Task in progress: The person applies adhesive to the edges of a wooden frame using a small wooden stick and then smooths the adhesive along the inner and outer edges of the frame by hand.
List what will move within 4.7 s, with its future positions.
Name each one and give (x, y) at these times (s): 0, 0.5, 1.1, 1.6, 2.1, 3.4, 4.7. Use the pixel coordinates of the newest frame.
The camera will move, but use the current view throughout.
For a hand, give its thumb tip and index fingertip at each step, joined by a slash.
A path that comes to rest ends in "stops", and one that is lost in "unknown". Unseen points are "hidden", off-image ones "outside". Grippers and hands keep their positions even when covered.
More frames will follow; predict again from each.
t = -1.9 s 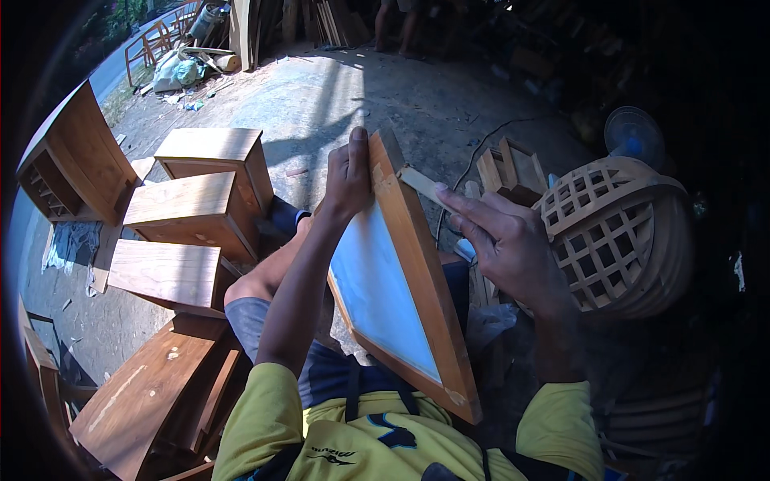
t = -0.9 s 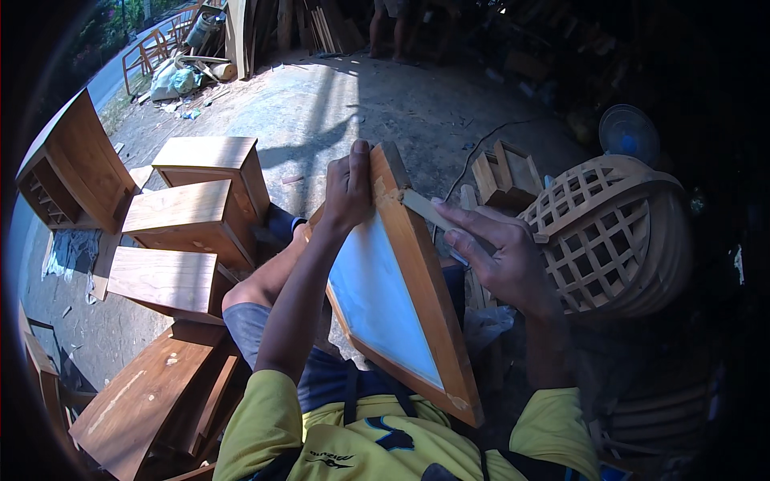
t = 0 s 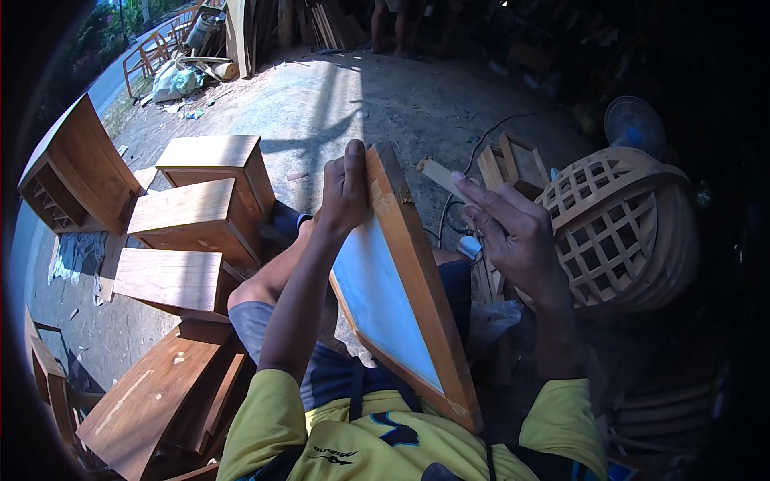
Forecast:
wooden frame with calendar-covered panel: (395, 301) (395, 296) (398, 290) (396, 288) (397, 285) (378, 283) (383, 256)
small flat wooden stick: (455, 184) (433, 204) (450, 197) (437, 195) (451, 182) (441, 204) (394, 174)
left hand: (351, 143)/(377, 169) (347, 140)/(374, 165) (354, 138)/(376, 165) (346, 136)/(373, 165) (349, 134)/(373, 163) (348, 137)/(365, 167) (372, 132)/(367, 105)
right hand: (473, 216)/(456, 179) (468, 232)/(445, 197) (475, 231)/(454, 194) (466, 222)/(445, 188) (465, 217)/(450, 178) (465, 217)/(444, 187) (378, 206)/(379, 187)

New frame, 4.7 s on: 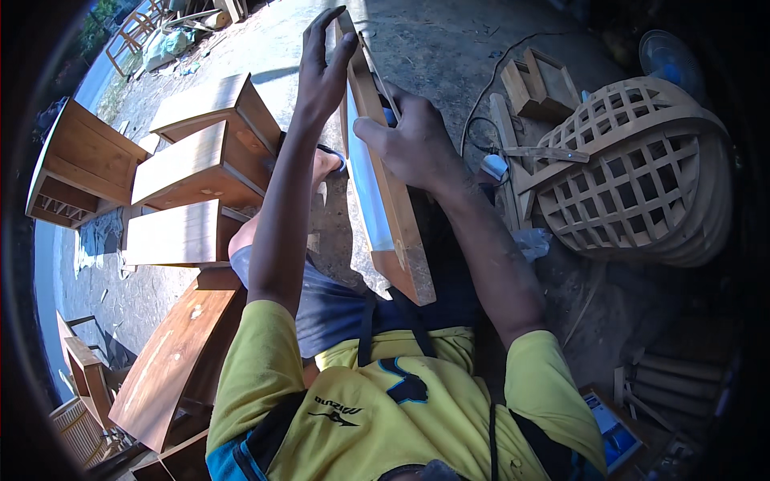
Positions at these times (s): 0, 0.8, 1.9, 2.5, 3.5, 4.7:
wooden frame with calendar-covered panel: (378, 180) (367, 178) (359, 180) (359, 181) (370, 187) (368, 183)
small flat wooden stick: (380, 82) (527, 261) (502, 318) (499, 315) (464, 273) (468, 248)
left hand: (349, 40)/(342, 12) (321, 116)/(338, 117) (279, 106)/(322, 106) (292, 107)/(332, 103) (385, 116)/(384, 124) (401, 118)/(388, 124)
right hand: (361, 122)/(365, 100) (527, 267)/(529, 265) (506, 325)/(503, 322) (504, 326)/(501, 323) (497, 295)/(480, 266) (508, 281)/(474, 250)

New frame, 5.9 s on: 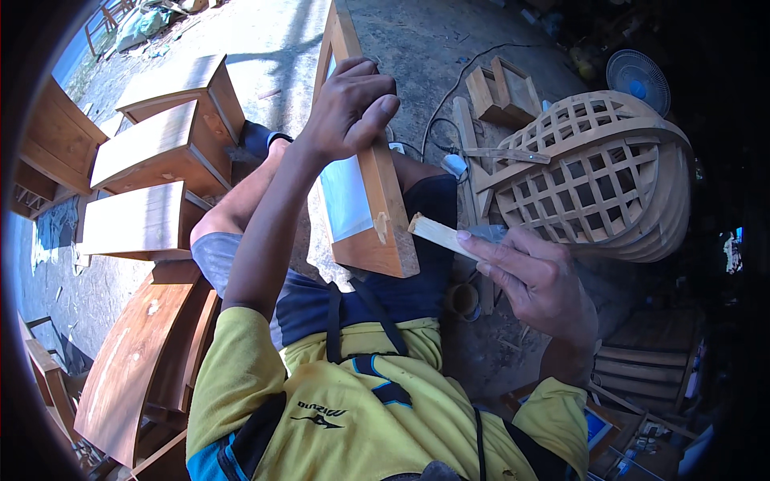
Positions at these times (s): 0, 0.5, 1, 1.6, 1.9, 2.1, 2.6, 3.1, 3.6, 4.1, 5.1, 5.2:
wooden frame with calendar-covered panel: (356, 162) (355, 160) (331, 140) (320, 125) (319, 129) (323, 128) (328, 121) (327, 129) (334, 125) (326, 141) (258, 185) (255, 182)
small flat wooden stick: (454, 239) (436, 222) (441, 84) (354, 26) (348, 18) (352, 11) (359, 26) (352, 15) (344, 21) (351, 38) (230, 252) (243, 263)
left hand: (392, 102)/(376, 107) (390, 102)/(375, 106) (369, 122)/(361, 125) (368, 130)/(356, 124) (367, 133)/(355, 125) (374, 133)/(361, 125) (374, 120)/(361, 118) (355, 108)/(344, 121) (352, 100)/(346, 116) (327, 102)/(330, 124) (186, 146)/(178, 96) (183, 149)/(174, 100)
right hand: (487, 265)/(463, 231) (483, 256)/(452, 222) (461, 91)/(441, 74) (385, 36)/(367, 23) (373, 22)/(361, 14) (373, 15)/(364, 14) (381, 23)/(373, 23) (375, 16)/(364, 14) (361, 25)/(354, 26) (375, 39)/(364, 36) (259, 267)/(234, 245) (275, 269)/(251, 245)

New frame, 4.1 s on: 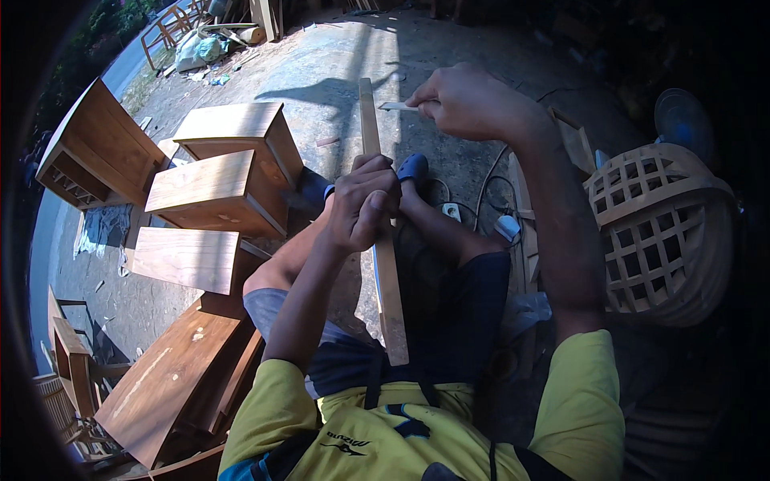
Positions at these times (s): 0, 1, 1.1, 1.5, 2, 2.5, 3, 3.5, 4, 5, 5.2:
wooden frame with calendar-covered panel: (380, 228) (312, 251) (310, 247) (329, 242) (332, 264) (312, 287) (280, 251) (379, 260) (391, 271) (388, 280) (392, 281)
small flat wooden stick: (407, 107) (281, 315) (293, 326) (420, 299) (443, 245) (467, 184) (487, 124) (582, 199) (554, 220) (281, 238) (313, 262)
left hand: (381, 192)/(385, 207) (242, 209)/(233, 154) (239, 211)/(229, 156) (269, 209)/(259, 147) (305, 306)/(272, 214) (246, 385)/(195, 294) (178, 368)/(162, 320) (254, 307)/(255, 274) (276, 300)/(273, 280) (280, 303)/(278, 281) (267, 305)/(264, 290)
right hand: (432, 110)/(420, 104) (308, 331)/(286, 310) (323, 334)/(302, 311) (403, 287)/(397, 289) (390, 264)/(399, 266) (401, 242)/(400, 250) (471, 131)/(472, 137) (560, 200)/(570, 196) (536, 216)/(536, 218) (298, 247)/(289, 235) (338, 274)/(328, 252)

